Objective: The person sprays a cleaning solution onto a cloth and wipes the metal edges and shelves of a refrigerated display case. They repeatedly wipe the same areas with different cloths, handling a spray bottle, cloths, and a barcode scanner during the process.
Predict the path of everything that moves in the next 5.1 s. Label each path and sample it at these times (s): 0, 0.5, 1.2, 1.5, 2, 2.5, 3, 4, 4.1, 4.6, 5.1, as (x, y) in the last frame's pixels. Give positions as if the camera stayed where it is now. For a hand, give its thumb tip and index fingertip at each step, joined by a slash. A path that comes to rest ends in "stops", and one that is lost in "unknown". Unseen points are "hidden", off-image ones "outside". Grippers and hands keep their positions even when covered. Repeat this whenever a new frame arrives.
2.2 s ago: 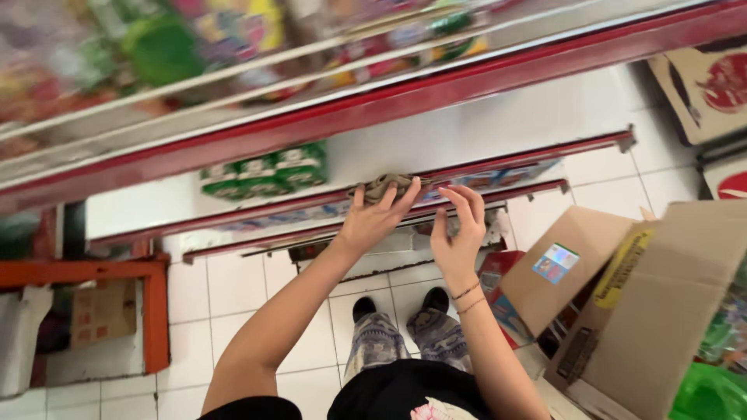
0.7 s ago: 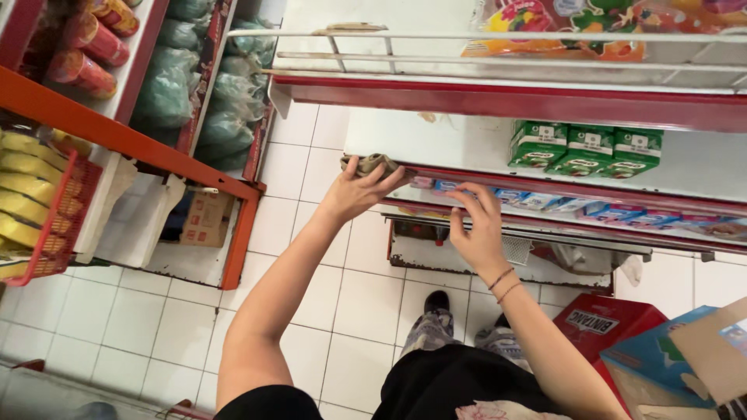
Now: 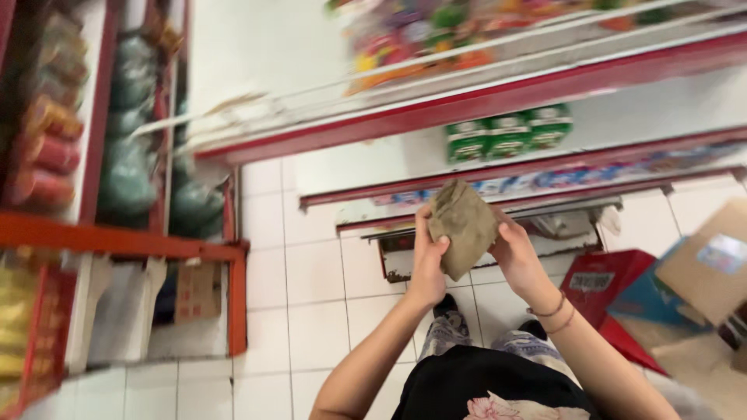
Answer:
olive-brown cloth: (462, 228) (742, 267) outside outside outside stops
left hand: (446, 240)/(442, 203) (675, 259)/(681, 227) outside outside outside outside outside outside outside outside outside
right hand: (501, 225)/(479, 203) (727, 286)/(745, 266) outside outside outside outside outside outside outside outside outside

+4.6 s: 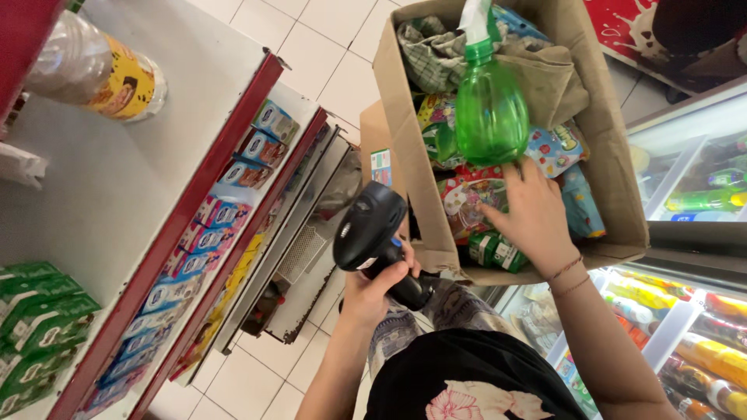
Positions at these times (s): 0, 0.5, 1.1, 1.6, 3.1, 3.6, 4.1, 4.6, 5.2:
black barcode scanner: (377, 239) (390, 244) (408, 310) (398, 314) (400, 301) (358, 397) outside outside outside
red-topped bag of mini jellies: (474, 203) (505, 192) (461, 238) (350, 260) (383, 188) (158, 329) outside hidden outside
left hand: (407, 265)/(398, 236) (420, 267)/(417, 235) (443, 355)/(423, 239) (415, 343)/(367, 261) (413, 335)/(383, 297) outside/(320, 380) outside unknown
right hand: (484, 206)/(503, 169) (540, 176)/(543, 175) (521, 172)/(531, 180) (422, 206)/(434, 187) (416, 192)/(411, 160) (355, 288)/(303, 258) (123, 336)/(36, 226) outside outside

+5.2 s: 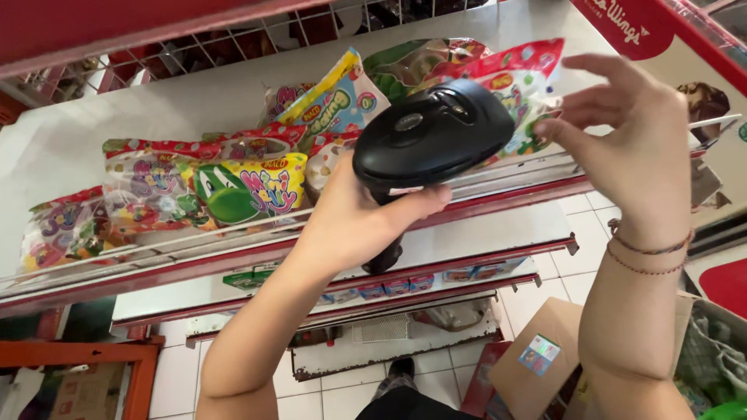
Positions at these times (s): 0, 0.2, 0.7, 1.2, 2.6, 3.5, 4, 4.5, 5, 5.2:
green spray bottle: (726, 413) (726, 413) (726, 413) (726, 413) (726, 413) outside outside outside outside outside
black barcode scanner: (427, 142) (430, 146) (428, 154) (496, 173) outside outside stops
red-topped bag of mini jellies: (504, 99) (502, 107) (509, 118) (508, 109) hidden hidden hidden hidden hidden hidden
green checkered cloth: (712, 356) (712, 356) (712, 356) (712, 356) (712, 356) (712, 356) (712, 356) (712, 356) outside (737, 378)
left hand: (446, 201)/(441, 167) (446, 206)/(444, 169) (445, 207)/(433, 147) (512, 229)/(508, 198) outside outside/(725, 387) outside outside (713, 344)/(722, 339) (702, 344)/(707, 344)
right hand: (546, 125)/(570, 67) (541, 133)/(556, 82) (541, 136)/(560, 106) (616, 139)/(667, 96) outside outside outside outside outside outside

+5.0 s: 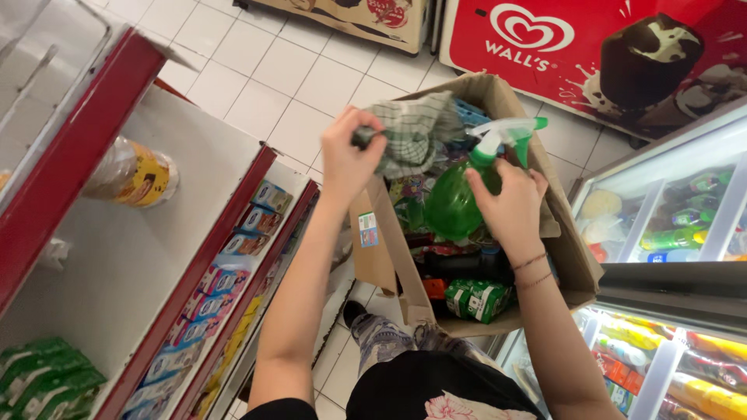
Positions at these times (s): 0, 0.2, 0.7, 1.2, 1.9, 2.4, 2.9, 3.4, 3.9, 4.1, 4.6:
green spray bottle: (463, 192) (457, 191) (462, 164) (462, 164) hidden hidden hidden hidden hidden hidden hidden
green checkered cloth: (411, 133) (348, 182) (296, 301) outside outside outside outside outside outside outside outside
left hand: (377, 137)/(374, 129) (326, 167)/(320, 167) (314, 364)/(300, 350) outside outside outside outside outside outside outside outside
right hand: (467, 174)/(485, 167) (460, 169)/(487, 168) (366, 239)/(353, 229) (225, 291)/(245, 313) outside outside outside outside outside outside outside

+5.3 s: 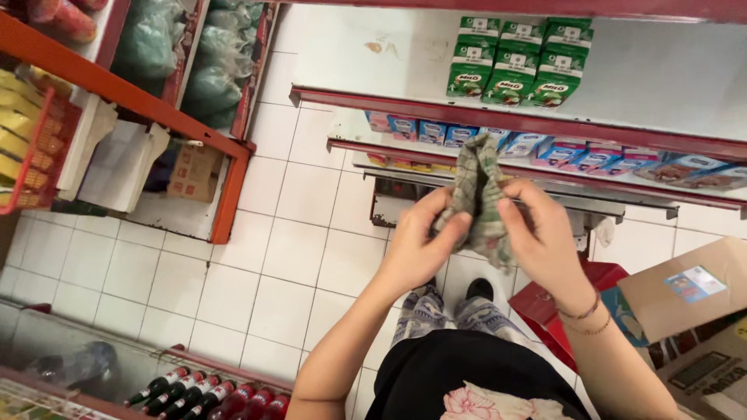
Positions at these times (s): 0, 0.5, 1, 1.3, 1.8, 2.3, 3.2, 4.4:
green checkered cloth: (479, 196) (463, 180) (484, 191) (488, 209) (546, 107) hidden hidden hidden
left hand: (462, 220)/(462, 211) (455, 203)/(435, 218) (472, 219)/(451, 233) (439, 190)/(424, 160) (506, 165)/(492, 38) unknown
right hand: (503, 205)/(497, 205) (515, 198)/(497, 183) (572, 207)/(494, 172) (536, 198)/(490, 177) (605, 149)/(670, 55) unknown

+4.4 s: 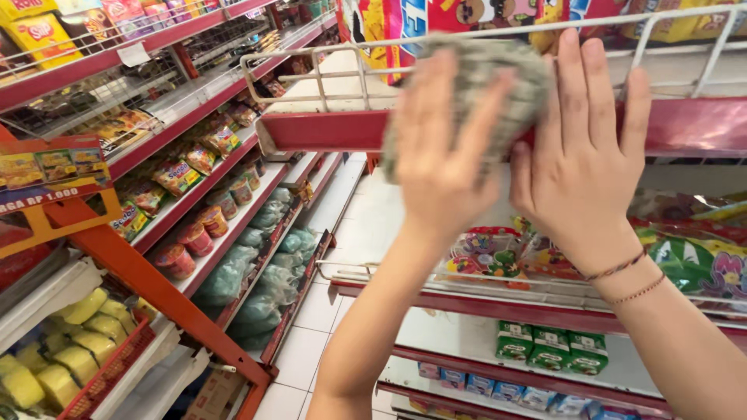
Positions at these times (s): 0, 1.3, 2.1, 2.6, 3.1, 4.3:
green checkered cloth: (469, 103) outside outside outside outside (475, 128)
left hand: (483, 135)/(495, 78) outside outside outside outside (447, 170)/(491, 142)
right hand: (524, 137)/(547, 63) outside unknown

